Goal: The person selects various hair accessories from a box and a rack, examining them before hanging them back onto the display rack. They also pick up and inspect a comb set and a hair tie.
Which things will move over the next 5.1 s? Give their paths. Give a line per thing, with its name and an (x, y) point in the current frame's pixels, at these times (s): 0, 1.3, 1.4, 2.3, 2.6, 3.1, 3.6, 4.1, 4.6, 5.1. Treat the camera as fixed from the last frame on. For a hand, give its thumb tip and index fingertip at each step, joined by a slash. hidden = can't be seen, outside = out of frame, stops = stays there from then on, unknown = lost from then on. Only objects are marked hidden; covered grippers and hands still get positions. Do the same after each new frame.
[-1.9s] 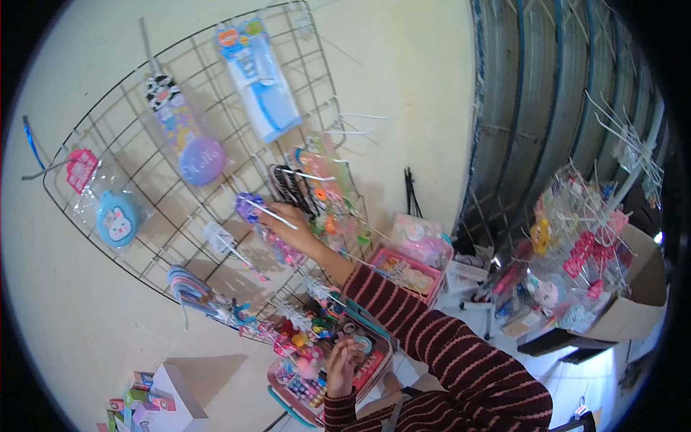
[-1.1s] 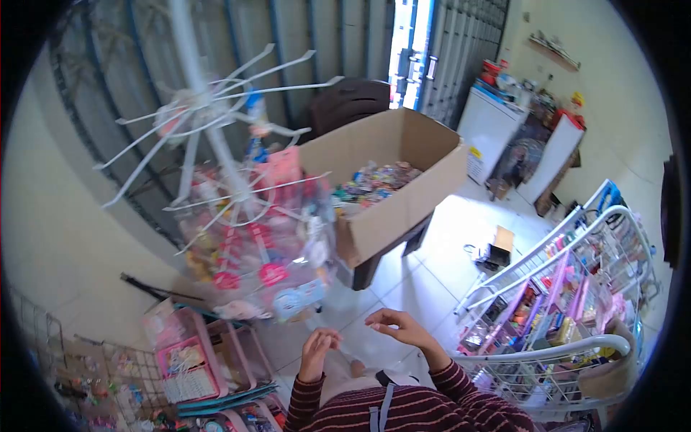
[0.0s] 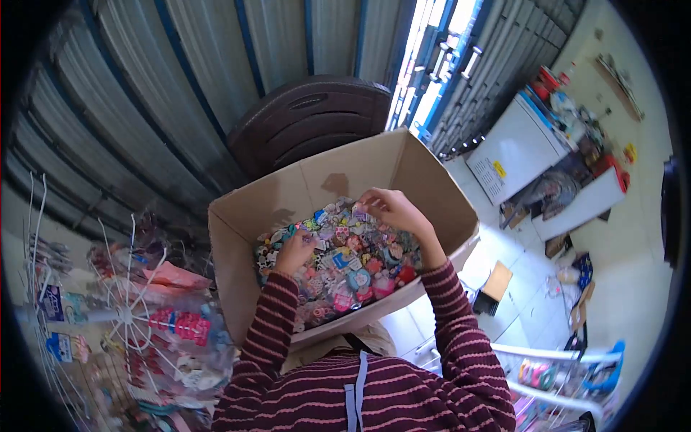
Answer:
green hair ties on pink card: hidden (324, 207) (315, 197) hidden outside outside (94, 417) hidden hidden hidden
brown charm with white tag: hidden (305, 217) (289, 219) outside outside outside outside outside outside hidden
left hand: (315, 239)/(306, 235) (305, 219)/(297, 219) (292, 221)/(283, 217) outside outside outside outside outside outside unknown
right hand: (367, 206)/(365, 203) (337, 204)/(330, 198) (328, 189)/(322, 184) unknown

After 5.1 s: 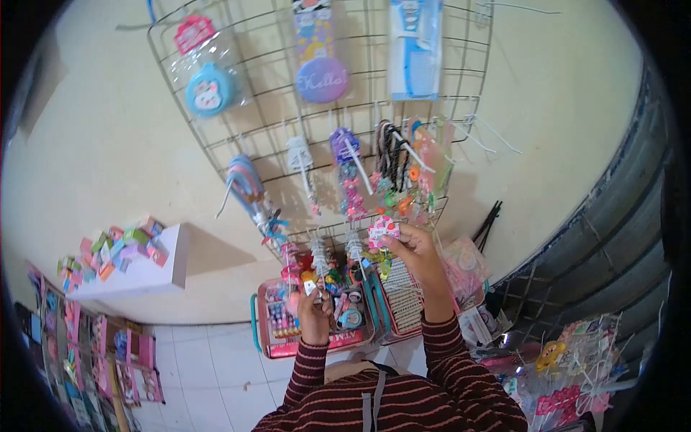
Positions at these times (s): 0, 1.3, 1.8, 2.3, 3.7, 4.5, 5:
green hair ties on pink card: (382, 242) (513, 177) (482, 154) (467, 138) stops
brown charm with white tag: (312, 291) (408, 276) (404, 273) (407, 277) (358, 255) hidden hidden
left hand: (314, 290)/(316, 285) (412, 276)/(411, 274) (407, 273)/(406, 271) (384, 278)/(403, 268) (365, 327)/(356, 315) outside unknown
right hand: (383, 241)/(379, 231) (521, 166)/(518, 162) (490, 136)/(485, 132) (452, 237)/(451, 229) (363, 257)/(368, 254) outside unknown

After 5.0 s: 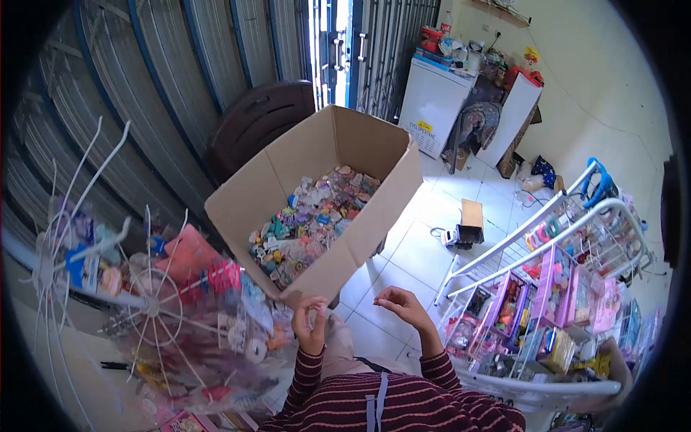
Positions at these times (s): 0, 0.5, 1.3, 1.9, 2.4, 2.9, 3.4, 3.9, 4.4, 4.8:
pink charm with white tag: hidden hidden hidden (265, 204) (288, 365) outside outside outside outside outside
pink hair clips in blue-topped packet: hidden hidden hidden (289, 170) (233, 238) outside outside outside outside outside
left hand: (323, 307)/(321, 301) (293, 221)/(284, 212) (312, 243)/(299, 234) (275, 204)/(267, 205) (305, 368)/(284, 363) outside outside outside outside outside
right hand: (380, 302)/(378, 301) (347, 182)/(346, 183) (325, 226)/(312, 212) (294, 174)/(284, 161) (239, 238)/(230, 232) outside outside outside outside outside

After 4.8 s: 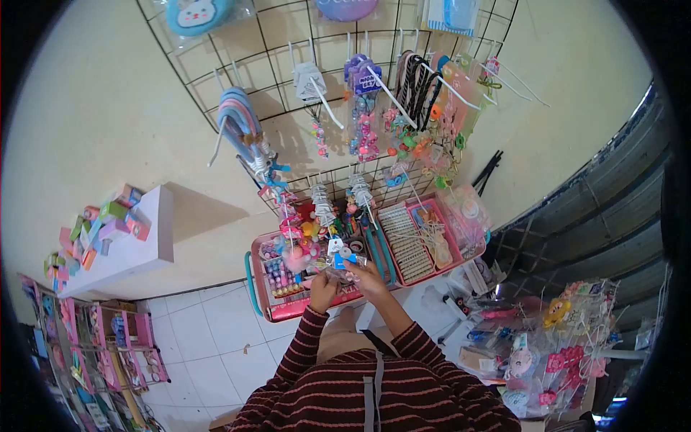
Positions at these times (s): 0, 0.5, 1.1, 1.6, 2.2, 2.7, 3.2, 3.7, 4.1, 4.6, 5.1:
pink hair clips in blue-topped packet: (342, 266) (330, 249) (399, 283) (525, 398) outside hidden hidden hidden hidden hidden hidden
left hand: (335, 275)/(339, 277) (332, 262)/(337, 259) (400, 309)/(400, 283) (486, 401)/(497, 393) outside/(558, 420) unknown
right hand: (347, 264)/(343, 260) (338, 247)/(334, 246) (405, 283)/(399, 276) (503, 415)/(521, 396) outside unknown

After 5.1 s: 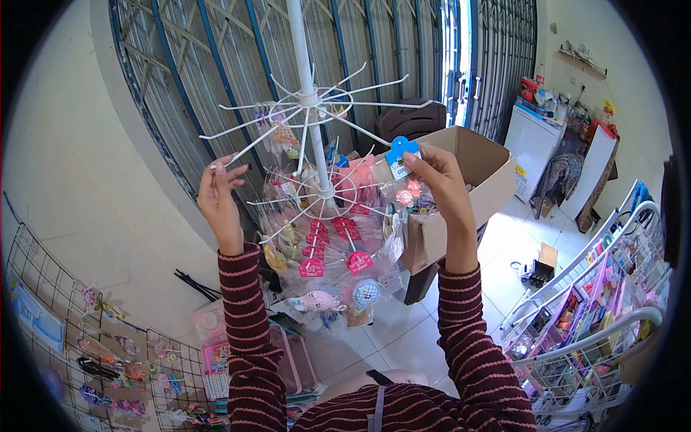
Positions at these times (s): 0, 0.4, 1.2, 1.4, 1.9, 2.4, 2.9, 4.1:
pink hair clips in blue-topped packet: (405, 173) (356, 148) (342, 141) stops
left hand: (218, 165)/(230, 157) (222, 171)/(226, 159) (463, 222)/(454, 214) (454, 206)/(444, 202) (429, 161)/(424, 161) (410, 186)/(400, 184) (402, 211)/(392, 218) (468, 180)/(461, 172)
right hand: (410, 154)/(402, 161) (360, 139)/(358, 154) (524, 241)/(520, 244) (532, 228)/(529, 229) (494, 161)/(493, 161) (444, 166)/(441, 165) (434, 181)/(432, 177) (438, 103)/(433, 99)

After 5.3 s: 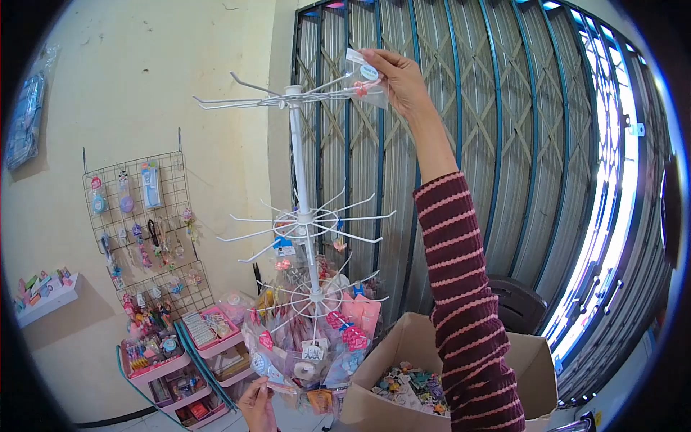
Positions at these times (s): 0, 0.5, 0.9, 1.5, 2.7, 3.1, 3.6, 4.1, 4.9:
clear packet with small pink hair clip: (366, 79) (353, 72) (317, 83) hidden (252, 138) hidden hidden hidden hidden
pack of pastel hair ties: (281, 388) (286, 389) (288, 350) (275, 66) (239, 246) (191, 365) (180, 314) (184, 302) (184, 299)
left hand: (261, 388)/(262, 378) (270, 388)/(273, 387) (268, 347)/(273, 337) (247, 50)/(267, 49) (221, 217)/(226, 222) (179, 359)/(186, 359) (181, 325)/(179, 323) (177, 305)/(178, 307) (177, 299)/(179, 301)
right hand: (369, 55)/(362, 52) (360, 59)/(362, 53) (330, 48)/(334, 38) (290, 48)/(298, 26) (393, 146)/(392, 134) (192, 360)/(193, 341) (181, 307)/(182, 310) (185, 298)/(187, 299) (185, 297)/(187, 299)

